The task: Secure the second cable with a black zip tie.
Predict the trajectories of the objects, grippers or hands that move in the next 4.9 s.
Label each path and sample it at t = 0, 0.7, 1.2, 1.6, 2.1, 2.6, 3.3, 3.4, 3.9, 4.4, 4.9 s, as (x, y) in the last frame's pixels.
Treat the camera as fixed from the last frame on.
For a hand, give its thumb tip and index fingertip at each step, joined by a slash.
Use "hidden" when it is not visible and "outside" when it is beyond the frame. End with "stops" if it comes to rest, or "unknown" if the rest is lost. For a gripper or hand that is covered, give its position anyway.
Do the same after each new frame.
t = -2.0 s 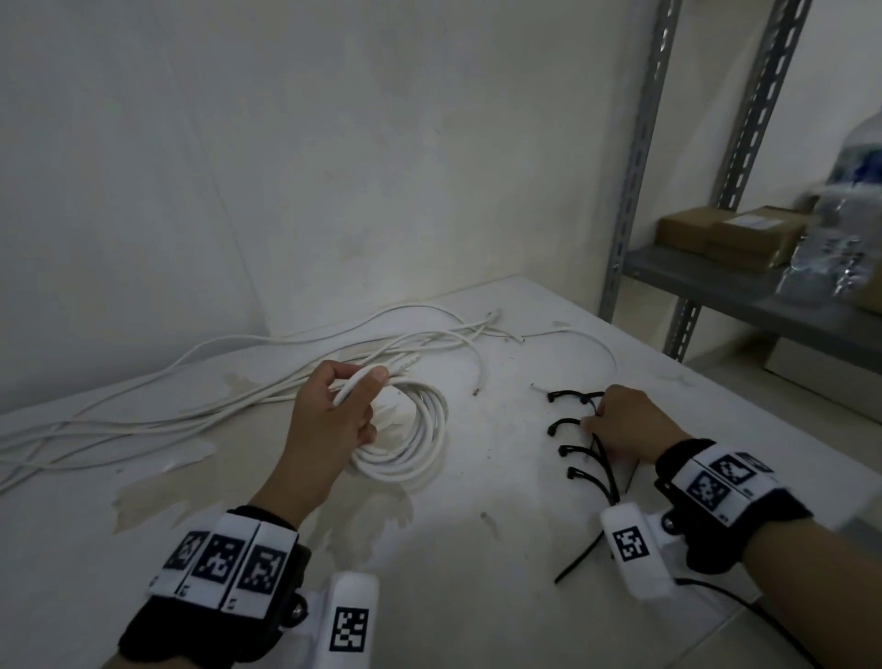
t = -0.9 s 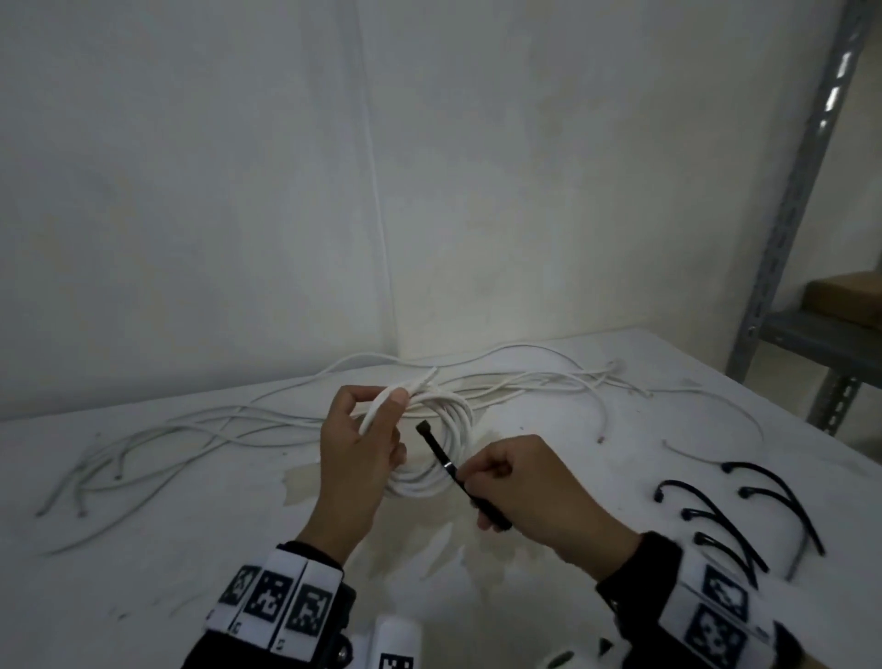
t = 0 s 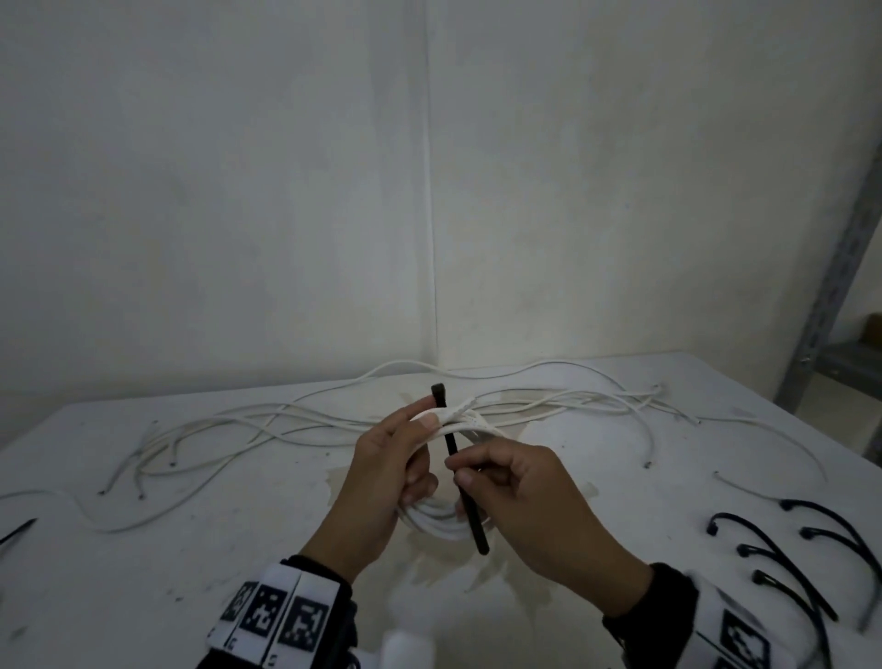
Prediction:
white cable: (444, 476) (459, 523) (463, 519) (463, 521) (443, 514) (442, 529) (464, 520) (456, 513) (456, 522) (402, 471) (395, 479)
black zip tie: (458, 466) (451, 422) (453, 422) (452, 423) (437, 428) (436, 427) (461, 425) (457, 423) (455, 416) (372, 374) (365, 386)
left hand: (429, 417)/(447, 400) (433, 414)/(456, 404) (435, 409)/(454, 403) (438, 414)/(454, 409) (417, 401)/(438, 405) (428, 425)/(440, 423) (455, 430)/(464, 431) (449, 425)/(457, 424) (452, 427)/(461, 432) (370, 389)/(383, 401) (360, 393)/(375, 419)
right hand: (455, 470)/(444, 468) (452, 440)/(451, 450) (450, 430)/(454, 453) (446, 427)/(451, 451) (442, 441)/(453, 438) (433, 442)/(447, 447) (453, 372)/(453, 390) (442, 372)/(445, 387) (438, 372)/(455, 389) (406, 460)/(404, 416) (411, 440)/(401, 444)

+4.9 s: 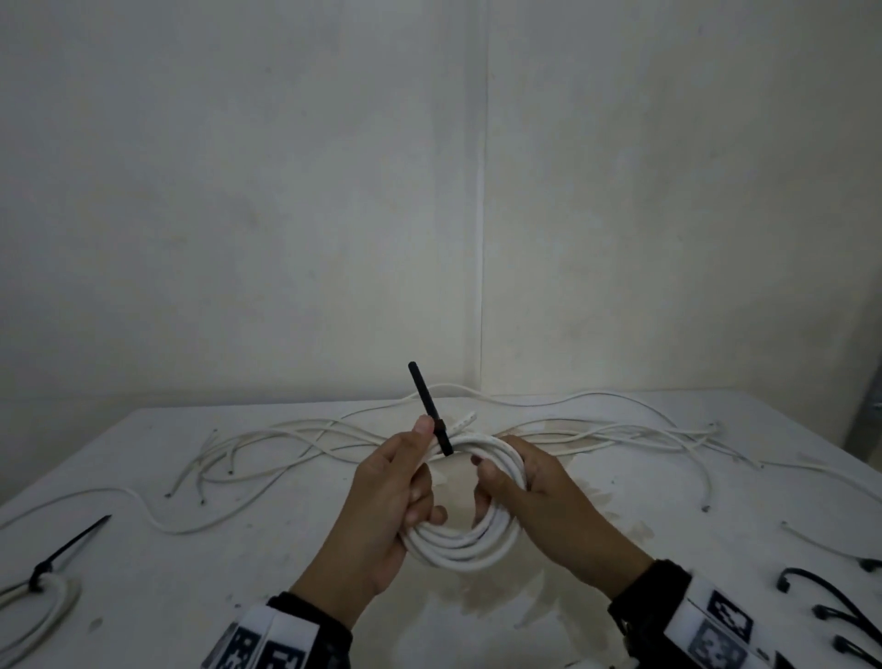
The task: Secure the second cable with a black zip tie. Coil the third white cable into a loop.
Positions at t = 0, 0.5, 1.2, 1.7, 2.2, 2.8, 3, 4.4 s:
white cable: (466, 503) (430, 484) (277, 557) (103, 614) (95, 617) (40, 625) stops
black zip tie: (431, 410) (394, 408) (250, 480) (95, 541) (94, 559) (87, 552) stops
left hand: (429, 417)/(441, 443) (385, 433)/(399, 439) (227, 534)/(239, 514) (42, 586)/(48, 577) (42, 580)/(50, 574) (222, 497)/(216, 479) (243, 490)/(237, 471) (281, 433)/(274, 470)
right hand: (478, 466)/(464, 469) (462, 462)/(444, 469) (276, 530)/(310, 466) (298, 543)/(320, 510) (325, 556)/(345, 520) (369, 491)/(380, 455) (358, 490)/(368, 451) (507, 387)/(507, 393)

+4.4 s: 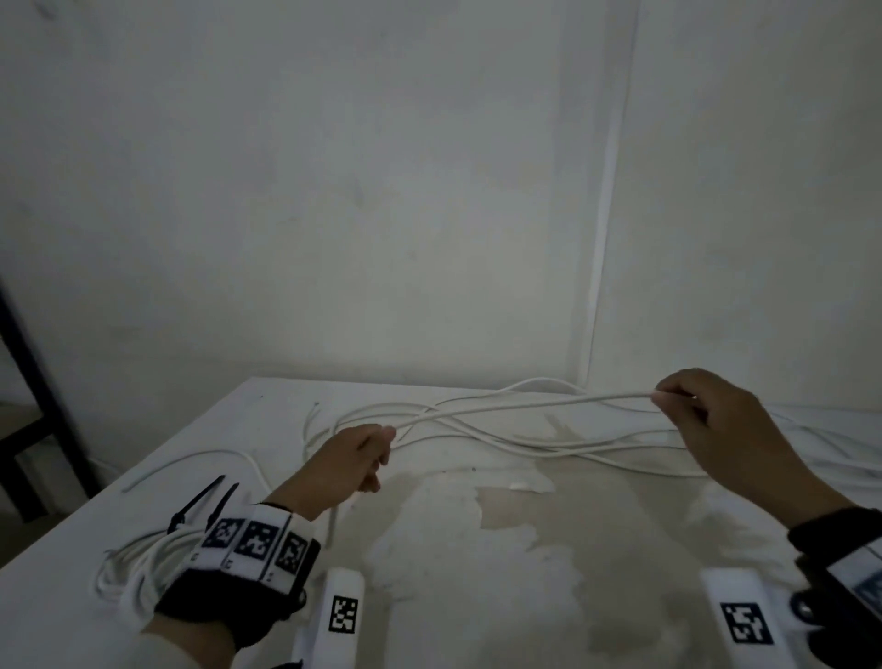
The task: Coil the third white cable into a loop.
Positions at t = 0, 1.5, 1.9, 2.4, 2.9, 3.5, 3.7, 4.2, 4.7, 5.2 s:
white cable: (524, 404) (607, 521) (609, 510) (632, 529) (661, 532) (618, 515) (623, 516) (644, 526) (651, 504) (534, 453)
left hand: (391, 423)/(385, 462) (597, 454)/(614, 503) (615, 473)/(612, 495) (598, 460)/(608, 473) (625, 510)/(605, 509) (583, 459)/(574, 469) (595, 458)/(582, 463) (592, 467)/(610, 530) (592, 445)/(628, 493) (474, 409)/(497, 442)
right hand: (652, 398)/(655, 405) (618, 450)/(608, 464) (642, 433)/(639, 459) (628, 445)/(653, 497) (646, 436)/(659, 476) (636, 447)/(654, 486) (644, 447)/(656, 478) (660, 450)/(675, 478) (666, 435)/(685, 460) (697, 444)/(703, 452)

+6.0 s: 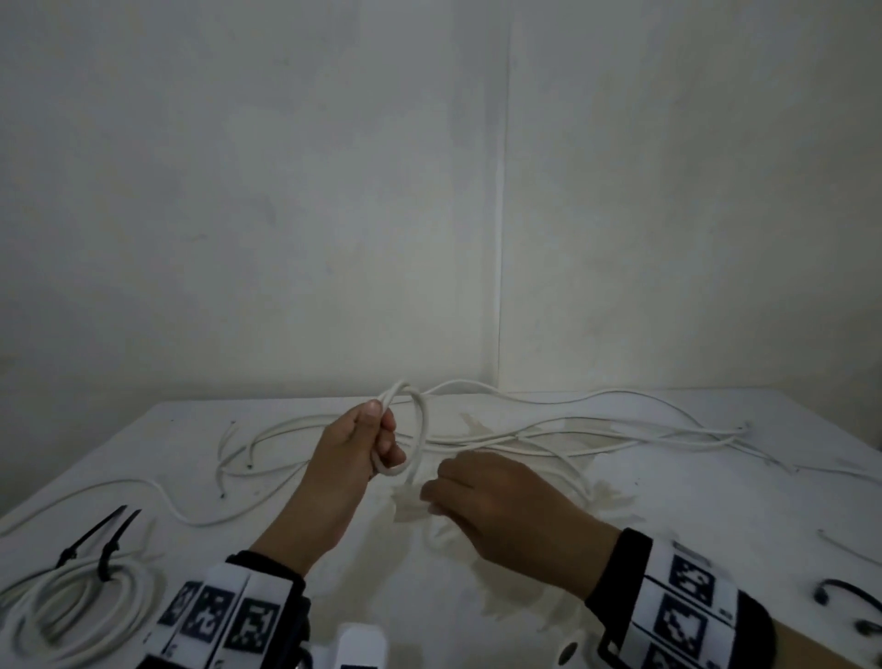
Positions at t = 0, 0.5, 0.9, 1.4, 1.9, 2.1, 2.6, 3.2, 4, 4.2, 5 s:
white cable: (405, 433) (454, 472) (465, 492) (478, 487) (381, 407) (354, 396) (392, 414) (472, 545) (480, 465) (479, 463) (486, 485)
left hand: (373, 398)/(398, 428) (436, 419)/(449, 464) (440, 432)/(460, 487) (451, 426)/(452, 466) (326, 369)/(335, 398) (294, 361)/(307, 387) (363, 383)/(376, 412) (460, 455)/(467, 502) (440, 401)/(453, 453) (431, 400)/(450, 451) (443, 418)/(456, 473)
right hand: (431, 494)/(430, 500) (446, 441)/(452, 441) (467, 428)/(457, 449) (472, 410)/(467, 438) (532, 420)/(512, 394) (507, 448)/(486, 417) (437, 524)/(444, 527) (447, 490)/(474, 477) (518, 404)/(514, 440) (515, 413)/(500, 454) (505, 426)/(511, 460)

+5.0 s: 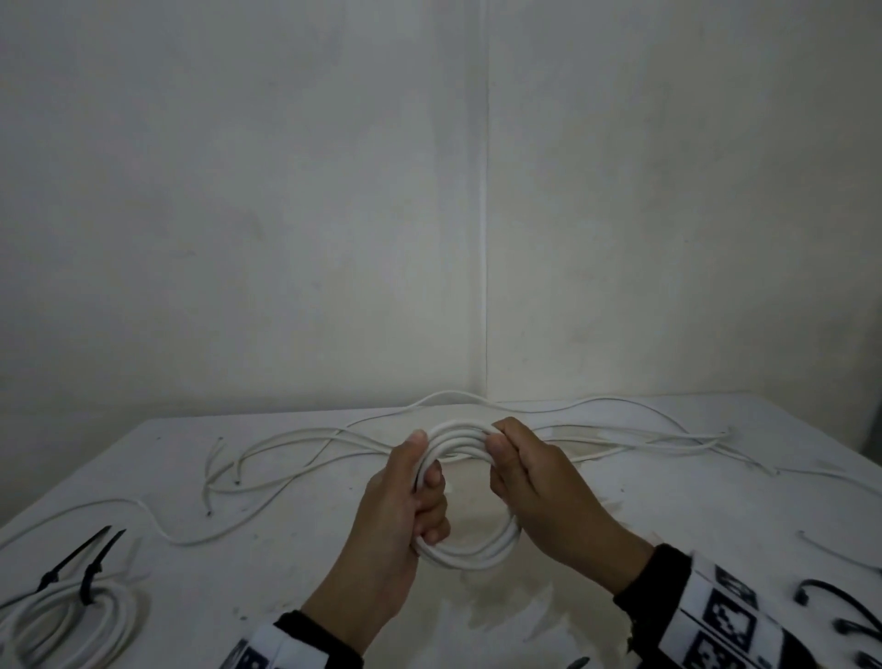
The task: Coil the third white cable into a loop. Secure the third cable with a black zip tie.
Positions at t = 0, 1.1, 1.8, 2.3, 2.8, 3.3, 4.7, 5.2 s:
white cable: (467, 495) (462, 490) (461, 475) (466, 507) (472, 498) (514, 526) (718, 584) (714, 586)
black zip tie: (863, 630) (863, 630) (863, 630) (863, 630) (863, 630) (863, 630) hidden outside
left hand: (426, 429)/(438, 484) (414, 427)/(423, 476) (404, 422)/(429, 468) (416, 452)/(462, 494) (435, 427)/(442, 480) (484, 452)/(494, 502) (677, 500)/(687, 551) (674, 505)/(684, 554)
right hand: (485, 436)/(492, 469) (467, 472)/(454, 479) (485, 432)/(461, 442) (472, 443)/(471, 475) (494, 437)/(474, 463) (513, 444)/(500, 474) (817, 557)/(801, 553) outside

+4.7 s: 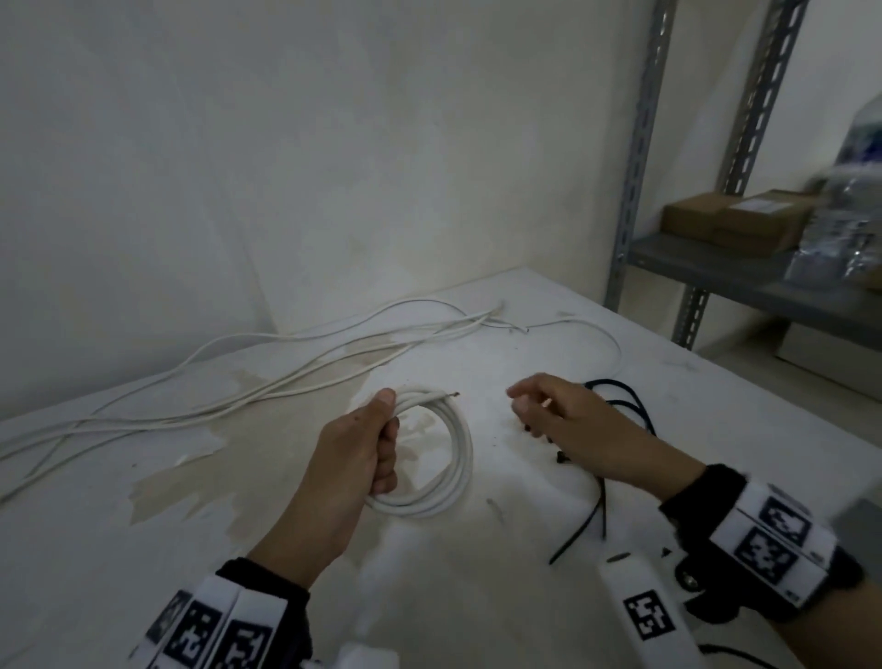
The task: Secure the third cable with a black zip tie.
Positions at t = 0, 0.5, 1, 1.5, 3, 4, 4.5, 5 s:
white cable: (425, 452) (427, 454) (380, 455) (245, 479) (164, 536) (158, 540) (148, 543) (156, 551)
black zip tie: hidden (583, 441) (557, 429) (287, 474) outside outside outside outside
left hand: (391, 389)/(393, 434) (394, 393)/(396, 437) (343, 394)/(344, 440) (198, 425)/(205, 475) (122, 438)/(121, 461) (112, 430)/(119, 472) (106, 435)/(137, 461) (108, 445)/(152, 451)
right hand: (510, 397)/(503, 398) (582, 476)/(588, 467) (563, 427)/(573, 438) (312, 418)/(291, 414) (105, 468)/(93, 492) (133, 447)/(143, 481) (119, 465)/(106, 488) (116, 481)/(101, 495)

